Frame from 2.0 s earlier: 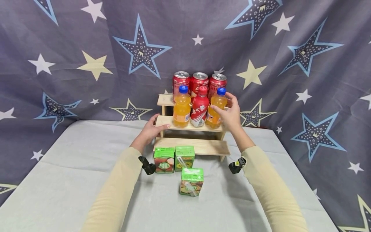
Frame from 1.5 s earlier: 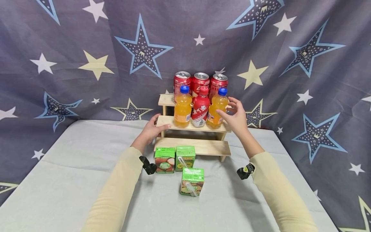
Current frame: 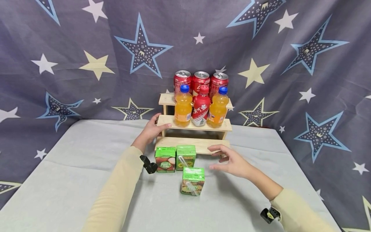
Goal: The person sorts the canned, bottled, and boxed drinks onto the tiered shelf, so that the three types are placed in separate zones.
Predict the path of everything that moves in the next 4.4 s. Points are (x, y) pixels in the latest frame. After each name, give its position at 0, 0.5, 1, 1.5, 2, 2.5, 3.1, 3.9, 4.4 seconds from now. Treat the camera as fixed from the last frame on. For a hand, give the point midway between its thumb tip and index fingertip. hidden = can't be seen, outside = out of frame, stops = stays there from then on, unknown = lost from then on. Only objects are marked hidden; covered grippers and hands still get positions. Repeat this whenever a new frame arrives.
green pineapple juice box: (193, 181) (193, 181) (192, 181) (197, 180) (208, 170) (217, 155) (214, 144) (204, 137) (195, 135)
right hand: (205, 157) (198, 174) (191, 175) (195, 174) (206, 164) (217, 150) (213, 138) (203, 131) (194, 129)

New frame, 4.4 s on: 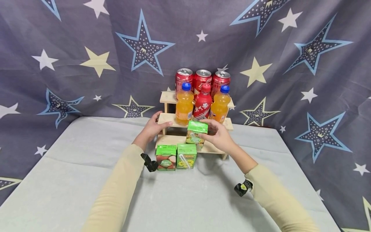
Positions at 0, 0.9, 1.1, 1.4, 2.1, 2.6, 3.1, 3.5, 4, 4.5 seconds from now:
green pineapple juice box: (197, 133) (183, 131) stops
green kiwi juice box: (187, 156) (187, 156) (187, 156) (187, 156) (187, 156) (187, 156) (187, 156) (186, 157) (189, 158) (199, 154)
right hand: (196, 128) (183, 125) (182, 125) (183, 124) (187, 124) (191, 140) (189, 149) (188, 150) (190, 151) (201, 147)

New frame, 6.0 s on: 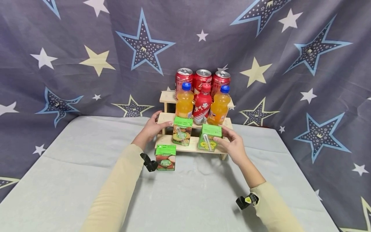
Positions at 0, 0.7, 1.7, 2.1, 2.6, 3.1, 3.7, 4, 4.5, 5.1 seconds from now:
green kiwi juice box: (210, 138) (206, 133) stops
green and red apple juice box: (166, 158) (166, 158) (166, 158) (166, 158) (166, 158) (166, 158) (166, 158) (165, 157) (166, 158) (176, 155)
right hand: (212, 131) (209, 127) (206, 125) (209, 130) (207, 139) (197, 145) (174, 152) (170, 152) (169, 152) (179, 150)

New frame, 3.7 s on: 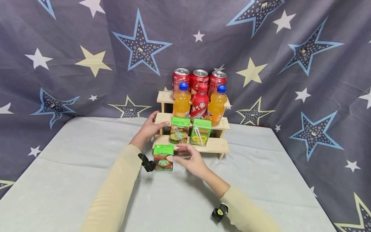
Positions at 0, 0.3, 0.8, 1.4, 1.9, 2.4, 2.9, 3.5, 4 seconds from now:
green and red apple juice box: (163, 157) (163, 157) (164, 158) (174, 154) (184, 154) (198, 152) (216, 147) (225, 138) (222, 135)
right hand: (172, 151) (168, 152) (167, 152) (177, 150) (187, 149) (201, 147) (219, 143) (229, 134) (226, 130)

